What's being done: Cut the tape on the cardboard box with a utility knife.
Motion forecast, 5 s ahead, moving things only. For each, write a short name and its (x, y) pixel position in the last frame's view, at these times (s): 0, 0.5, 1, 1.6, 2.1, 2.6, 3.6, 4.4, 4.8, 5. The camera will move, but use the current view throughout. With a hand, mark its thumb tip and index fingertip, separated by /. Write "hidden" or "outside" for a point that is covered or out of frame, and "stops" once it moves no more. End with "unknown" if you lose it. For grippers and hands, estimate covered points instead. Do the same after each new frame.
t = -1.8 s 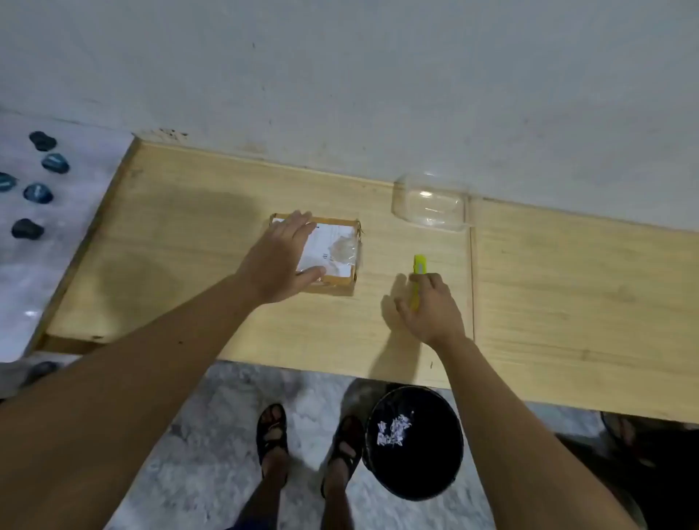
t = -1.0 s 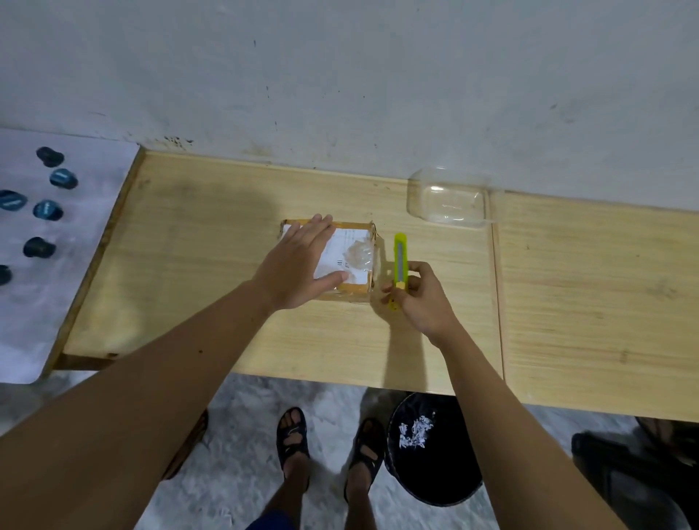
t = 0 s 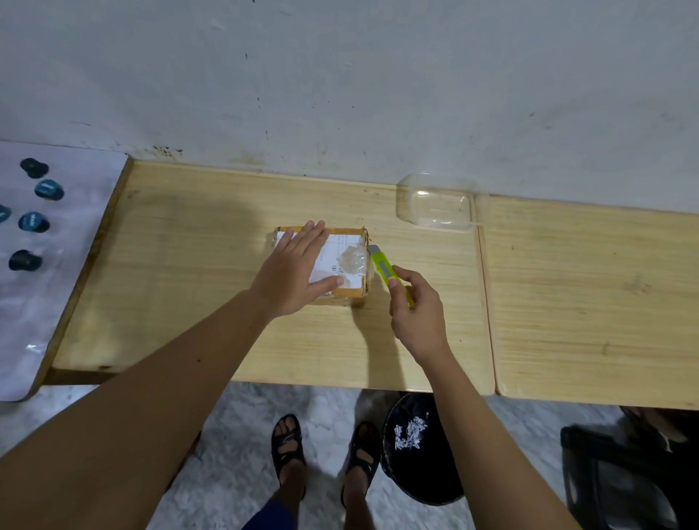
cardboard box with white label: (321, 264) (321, 264) (321, 264) (321, 264) (332, 268) (374, 282) (379, 265) stops
yellow-green utility knife: (391, 276) (385, 273) (384, 276) (388, 310) (409, 313) (446, 315) (426, 289) (413, 323) (415, 326) (420, 321)
left hand: (340, 278)/(322, 231) (338, 276)/(321, 231) (339, 276)/(322, 231) (340, 277)/(323, 230) (357, 279)/(325, 241) (384, 266)/(351, 245) (381, 317)/(377, 231) (382, 316)/(377, 231) (382, 317)/(377, 231) (368, 303)/(370, 226)
right hand: (394, 279)/(390, 269) (389, 277)/(386, 259) (386, 282)/(381, 260) (391, 316)/(384, 292) (412, 318)/(408, 296) (450, 321)/(451, 298) (430, 296)/(431, 275) (411, 322)/(409, 300) (421, 333)/(419, 310) (426, 330)/(425, 306)

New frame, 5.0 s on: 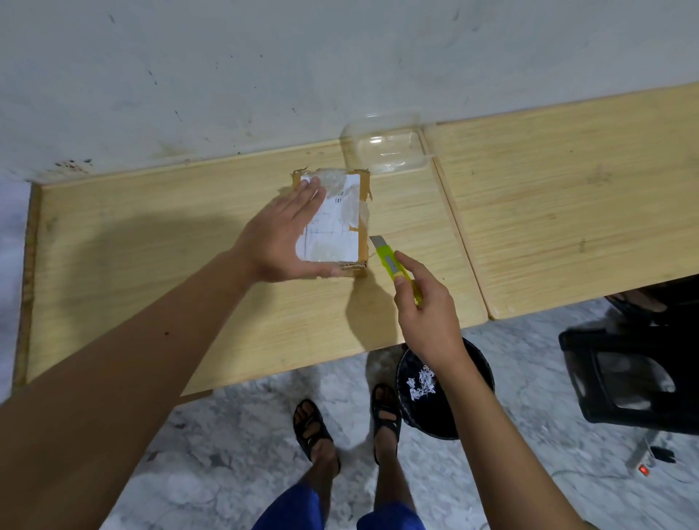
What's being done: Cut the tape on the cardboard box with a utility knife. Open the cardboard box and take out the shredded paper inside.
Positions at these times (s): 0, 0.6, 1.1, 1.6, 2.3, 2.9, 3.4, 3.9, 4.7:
cardboard box with white label: (331, 221) (324, 216) (330, 210) (329, 208) (329, 208) (329, 208) (329, 208) (328, 203) (321, 210)
yellow-green utility knife: (395, 269) (393, 264) (398, 251) (387, 241) (370, 275) (390, 275) (395, 245) (454, 224) (455, 215)
left hand: (339, 266)/(318, 186) (323, 253)/(303, 204) (319, 240)/(301, 209) (322, 238)/(316, 198) (322, 237)/(314, 198) (322, 237)/(314, 197) (323, 237)/(315, 195) (365, 239)/(309, 196) (348, 255)/(301, 199)
right hand: (403, 276)/(396, 252) (402, 272)/(396, 247) (398, 253)/(398, 232) (393, 250)/(394, 228) (374, 284)/(376, 257) (391, 286)/(396, 246) (381, 283)/(392, 215) (444, 231)/(454, 229) (432, 216)/(443, 206)

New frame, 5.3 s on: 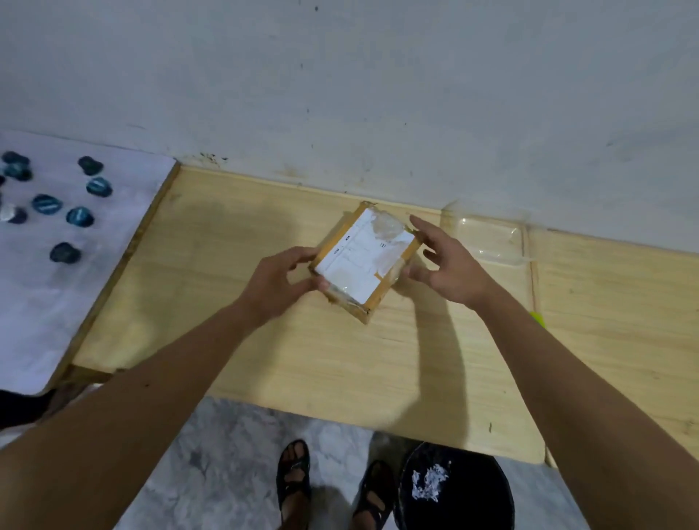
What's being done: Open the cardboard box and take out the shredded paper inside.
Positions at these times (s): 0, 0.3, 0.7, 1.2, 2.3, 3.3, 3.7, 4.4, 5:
cardboard box with white label: (366, 260) (361, 262) (344, 268) (341, 271) (341, 256) (331, 249) stops
left hand: (329, 288)/(319, 256) (310, 263)/(299, 252) (328, 312)/(302, 236) (318, 306)/(301, 237) stops
right hand: (403, 273)/(410, 221) (398, 288)/(411, 244) (380, 312)/(396, 258) (381, 281)/(393, 258) (379, 202)/(391, 218) (350, 291)/(334, 245) (351, 290)/(335, 252) (347, 285)/(339, 262) (353, 276)/(337, 253)

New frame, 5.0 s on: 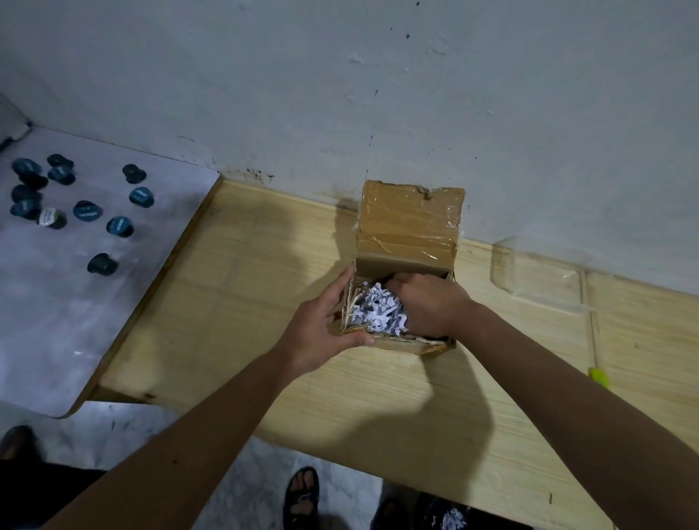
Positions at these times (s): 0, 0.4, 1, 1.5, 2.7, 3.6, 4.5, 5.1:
clump of white shredded paper: (378, 309) (384, 307) (450, 294) (480, 369) (494, 373) stops
left hand: (372, 342)/(351, 268) (371, 343)/(351, 267) (362, 332)/(351, 257) (354, 330)/(354, 259) stops
right hand: (404, 314)/(386, 286) (405, 323)/(386, 278) (452, 323)/(455, 281) (502, 393)/(494, 349) (504, 352)/(512, 347) (366, 289)/(360, 278) (351, 315)/(344, 311) (370, 291)/(369, 289)

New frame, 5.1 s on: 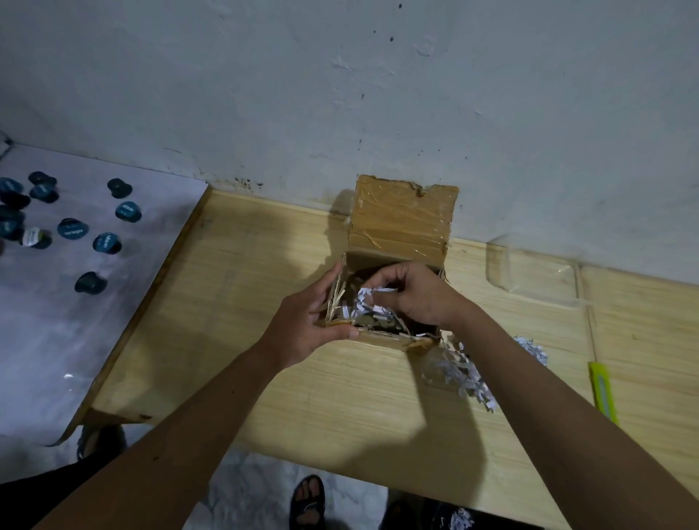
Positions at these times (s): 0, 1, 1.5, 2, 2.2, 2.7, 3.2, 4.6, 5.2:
right hand: (366, 297)/(365, 295) (514, 373)/(511, 347) (566, 351)/(535, 327) (525, 345)/(527, 322) (514, 345)/(508, 318) (434, 304)/(421, 290) (365, 305)/(359, 303) (356, 320)/(344, 313) (354, 309)/(347, 297)

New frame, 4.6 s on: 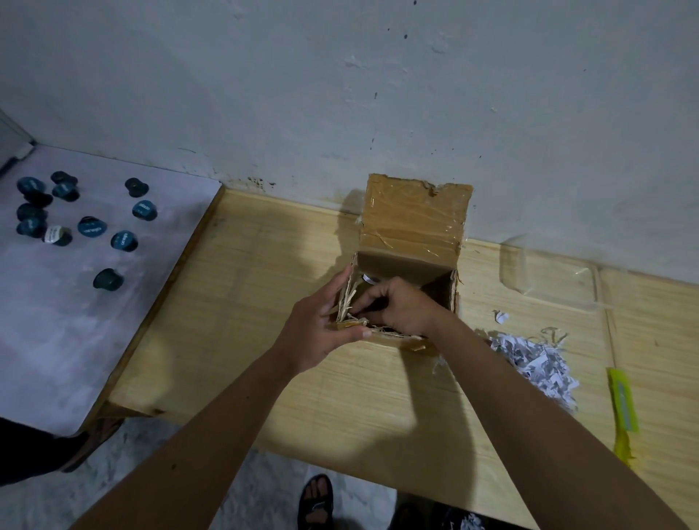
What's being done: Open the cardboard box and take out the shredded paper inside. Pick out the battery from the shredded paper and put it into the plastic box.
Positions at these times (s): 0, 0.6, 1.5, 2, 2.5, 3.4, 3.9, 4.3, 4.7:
clump of white shredded paper: (530, 369) (530, 369) (530, 369) (530, 369) (530, 369) (541, 387) (545, 353) (540, 339) (536, 348)
left hand: (366, 339)/(351, 267) (364, 339)/(350, 268) (377, 345)/(365, 271) (367, 338)/(355, 264) (371, 334)/(352, 268) (508, 431)/(522, 335) (493, 362)/(510, 333) (520, 357)/(506, 314) (514, 363)/(504, 328)
right hand: (366, 320)/(355, 313) (364, 309)/(357, 297) (376, 329)/(363, 323) (438, 298)/(432, 287) (557, 368)/(547, 362) (530, 417)/(539, 341) (557, 373)/(546, 359) (541, 368)/(546, 324) (546, 374)/(551, 333)

